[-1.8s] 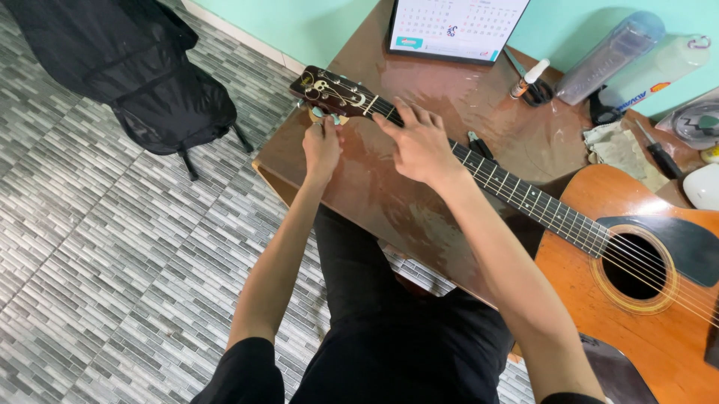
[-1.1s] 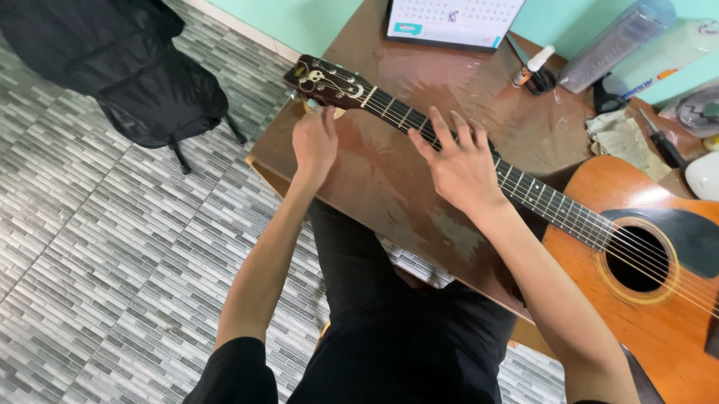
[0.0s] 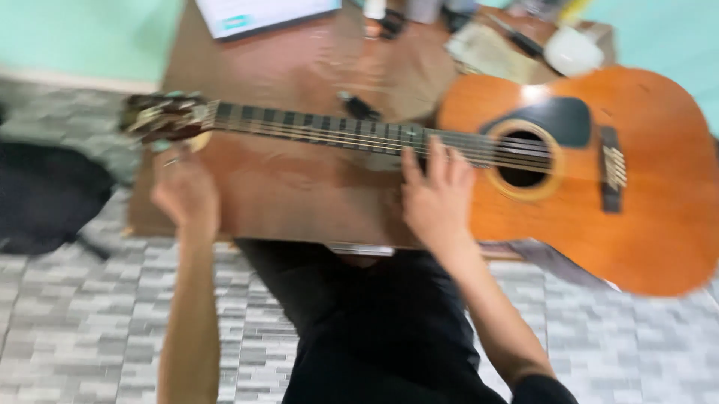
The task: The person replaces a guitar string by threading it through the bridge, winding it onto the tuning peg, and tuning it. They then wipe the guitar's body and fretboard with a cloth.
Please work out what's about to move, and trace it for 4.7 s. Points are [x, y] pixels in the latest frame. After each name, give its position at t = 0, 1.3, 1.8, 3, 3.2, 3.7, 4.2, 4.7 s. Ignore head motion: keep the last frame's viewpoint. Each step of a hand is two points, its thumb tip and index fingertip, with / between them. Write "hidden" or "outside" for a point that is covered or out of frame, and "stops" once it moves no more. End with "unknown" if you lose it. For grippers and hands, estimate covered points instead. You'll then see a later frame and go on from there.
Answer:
bronze guitar string: [376, 146] [368, 150] [363, 148] [366, 147] [366, 148] [367, 154] [390, 135] [404, 138]
right hand: [404, 189]/[407, 149] [629, 179]/[634, 178] [624, 175]/[627, 183] [627, 160]/[634, 174] [634, 179]/[638, 176] [626, 182]/[633, 182] [523, 133]/[529, 117] [250, 136]/[212, 121]

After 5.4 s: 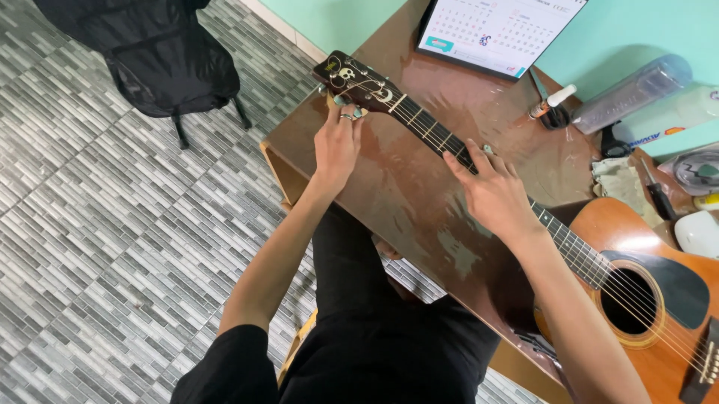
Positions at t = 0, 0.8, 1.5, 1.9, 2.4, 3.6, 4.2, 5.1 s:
bronze guitar string: [461, 163] [462, 163] [461, 164] [463, 164] [463, 167] [526, 229] [501, 210] [502, 205]
left hand: [363, 118]/[352, 111] [363, 115]/[356, 110] [363, 114]/[353, 114] [358, 106]/[358, 119] [362, 115]/[354, 108] [362, 110]/[353, 109] [364, 107]/[364, 111] [354, 106]/[360, 119]
right hand: [468, 177]/[446, 153] [471, 174]/[448, 154] [471, 174]/[448, 155] [469, 175]/[448, 152] [473, 177]/[452, 157] [466, 198]/[467, 170] [609, 322]/[625, 299] [505, 218]/[532, 195]

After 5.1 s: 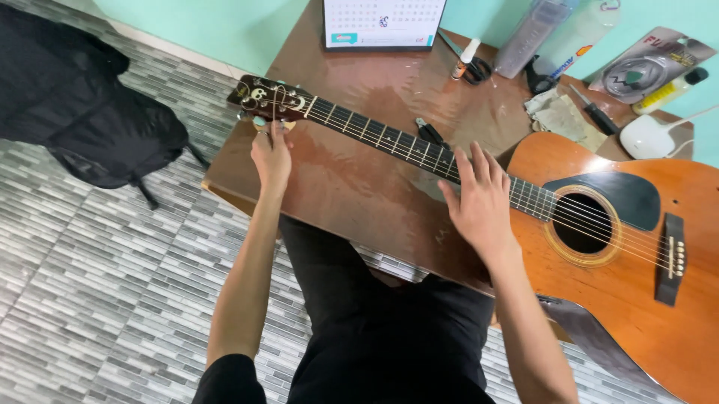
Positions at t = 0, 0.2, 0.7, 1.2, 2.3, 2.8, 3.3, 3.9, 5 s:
bronze guitar string: [440, 172] [436, 169] [447, 171] [438, 174] [444, 177] [446, 173] [448, 169] [447, 171] [285, 98]
left hand: [276, 123]/[287, 134] [274, 123]/[286, 130] [275, 120]/[289, 129] [277, 121]/[285, 125] [272, 128]/[279, 130] [273, 115]/[291, 131] [276, 116]/[292, 130] [290, 130]/[279, 121] [286, 87]/[291, 82]
right hand: [439, 183]/[458, 154] [440, 172]/[450, 152] [519, 209]/[532, 182] [669, 282]/[692, 267] [675, 267]/[688, 293] unknown

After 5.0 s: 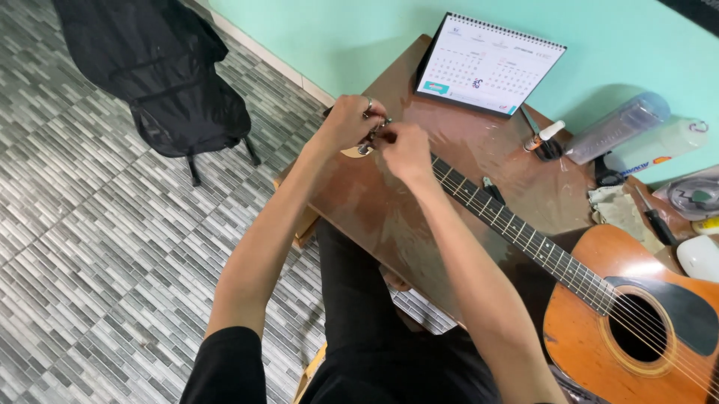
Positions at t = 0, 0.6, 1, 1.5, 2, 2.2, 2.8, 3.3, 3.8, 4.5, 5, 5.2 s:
bronze guitar string: [380, 130] [371, 123] [374, 120] [379, 122] [377, 119] [374, 119] [375, 116] [377, 120] [371, 117] [381, 117] [382, 115] [376, 115]
left hand: [381, 120]/[388, 118] [367, 124]/[369, 115] [368, 125]/[370, 120] [365, 114]/[366, 116] [363, 120]/[369, 124] [366, 121]/[370, 122] [354, 125]/[366, 130] [369, 123]/[376, 123] [364, 115]/[368, 121] [370, 110]/[372, 112] [364, 121]/[368, 125] [364, 119]/[360, 123]
right hand: [376, 142]/[373, 135] [384, 126]/[382, 129] [379, 120]/[384, 119] [380, 125]/[376, 122] [390, 128]/[375, 126] [386, 123]/[374, 122] [387, 123]/[374, 122] [387, 121]/[377, 120] [377, 124]/[371, 120] [380, 124]/[376, 117] [389, 127]/[377, 127] [387, 123]/[376, 125]

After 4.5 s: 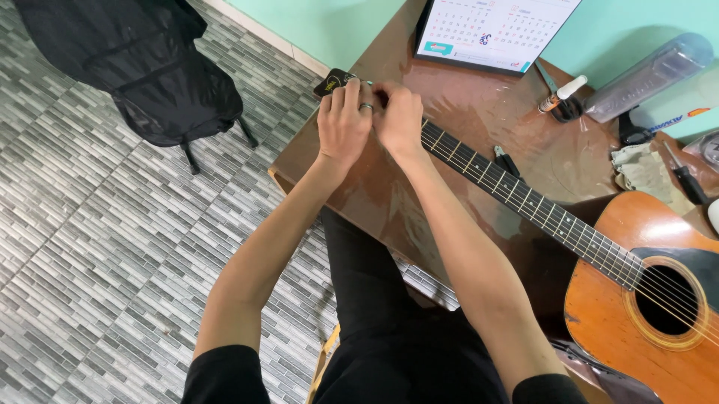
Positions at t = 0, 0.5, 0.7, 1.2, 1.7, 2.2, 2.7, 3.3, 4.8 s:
bronze guitar string: [373, 92] [372, 89] [364, 90] [363, 93] [367, 96] [371, 98] [371, 99] [377, 102] [531, 217]
left hand: [360, 86]/[362, 88] [355, 96]/[360, 101] [356, 94]/[352, 99] [355, 98]/[354, 110] [372, 108]/[366, 100] [366, 93]/[367, 101] [369, 103]/[373, 93] [363, 103]/[367, 91] [470, 184]/[460, 142]
right hand: [374, 98]/[369, 91] [384, 101]/[371, 102] [382, 97]/[370, 100] [380, 96]/[371, 96] [381, 98]/[370, 96] [375, 93]/[371, 95] [376, 94]/[371, 91] [387, 92]/[380, 92] [618, 309]/[631, 294]

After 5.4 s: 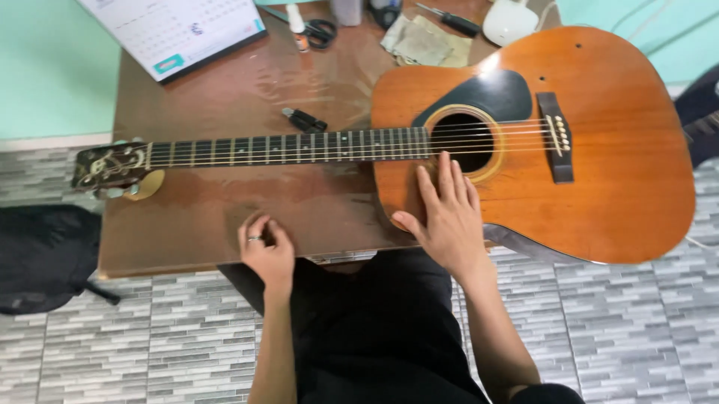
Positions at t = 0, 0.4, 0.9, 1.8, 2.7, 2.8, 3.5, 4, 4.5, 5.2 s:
left hand: [268, 219]/[265, 214] [275, 221]/[273, 221] [233, 177]/[218, 177] [197, 134]/[207, 137] [191, 157]/[200, 159] [191, 156]/[199, 159] [189, 145]/[196, 153] [188, 141]/[195, 144] [163, 148]/[171, 154] [230, 148]/[228, 156]
right hand: [393, 216]/[421, 170] [390, 216]/[418, 174] [429, 158]/[438, 122] [422, 163]/[426, 128] [422, 144]/[426, 128] [422, 144]/[426, 128] [419, 127]/[424, 120] [419, 142]/[429, 134] [410, 135]/[429, 135] [404, 125]/[431, 131]

